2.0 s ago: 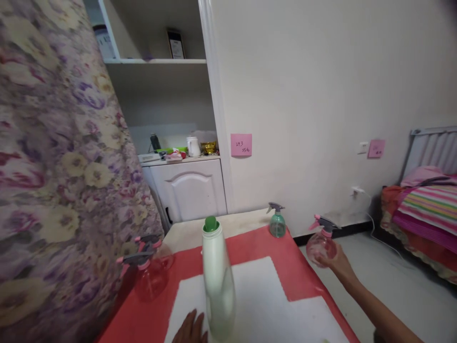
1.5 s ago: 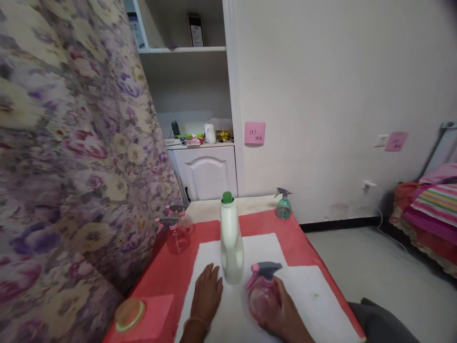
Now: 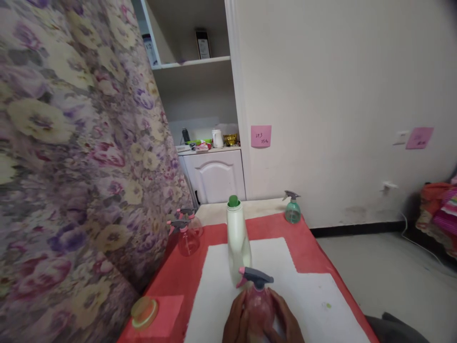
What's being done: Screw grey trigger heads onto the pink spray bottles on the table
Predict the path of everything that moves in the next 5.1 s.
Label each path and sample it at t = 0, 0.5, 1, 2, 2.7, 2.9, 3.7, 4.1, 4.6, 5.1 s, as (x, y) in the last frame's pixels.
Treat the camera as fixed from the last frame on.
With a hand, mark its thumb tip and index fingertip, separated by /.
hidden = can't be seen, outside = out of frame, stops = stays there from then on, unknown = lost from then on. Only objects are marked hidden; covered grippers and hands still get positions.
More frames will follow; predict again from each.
pink translucent spray bottle: (259, 309) (257, 310) (257, 309) (262, 314) (260, 312) (260, 313) (259, 312) (259, 317) stops
left hand: (243, 310)/(246, 293) (243, 309)/(246, 295) (256, 309)/(250, 289) (263, 298)/(266, 282) (251, 289)/(258, 278) (250, 277)/(256, 287) (257, 273)/(256, 286) (255, 272)/(257, 281) stops
right hand: (266, 322)/(269, 293) (265, 322)/(267, 295) (265, 320)/(265, 295) (269, 322)/(268, 290) (266, 323)/(267, 294) (266, 322)/(268, 294) (252, 289)/(256, 285) (254, 286)/(253, 287) (256, 289)/(253, 286) (255, 292)/(251, 284)

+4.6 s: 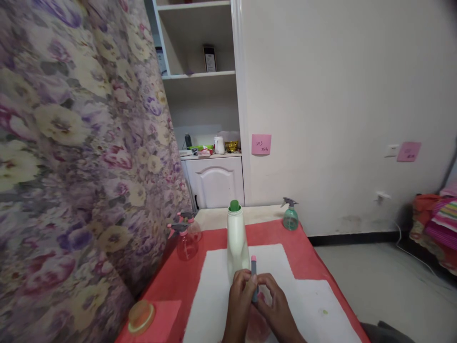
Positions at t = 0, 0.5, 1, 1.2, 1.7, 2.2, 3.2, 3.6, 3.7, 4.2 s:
grey trigger head with pink nozzle: (254, 280) (255, 279) (255, 279) (255, 280) (254, 278) (254, 279) (241, 261) (244, 262) (245, 264) (235, 266)
left hand: (255, 274)/(256, 286) (257, 274)/(257, 282) (257, 274)/(257, 282) (257, 273)/(257, 283) (256, 273)/(257, 284) (257, 273)/(257, 285) (240, 276)/(246, 267) (247, 278)/(251, 267) (249, 280)/(252, 268) (238, 289)/(241, 269)
right hand: (256, 291)/(254, 289) (256, 294)/(252, 287) (254, 296)/(251, 286) (253, 291)/(252, 287) (256, 290)/(253, 288) (255, 293)/(251, 293) (256, 325)/(262, 291) (257, 326)/(262, 293) (257, 330)/(262, 293) (259, 324)/(262, 295)

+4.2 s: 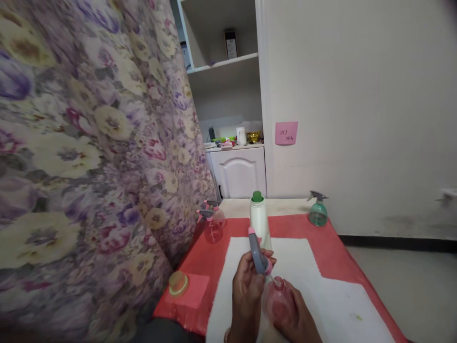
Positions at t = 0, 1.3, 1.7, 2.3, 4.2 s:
grey trigger head with pink nozzle: (257, 252) (236, 274) stops
left hand: (261, 274)/(263, 255) (234, 288)/(236, 279) (235, 288)/(231, 269) (229, 290)/(231, 273) (242, 339)/(249, 315)

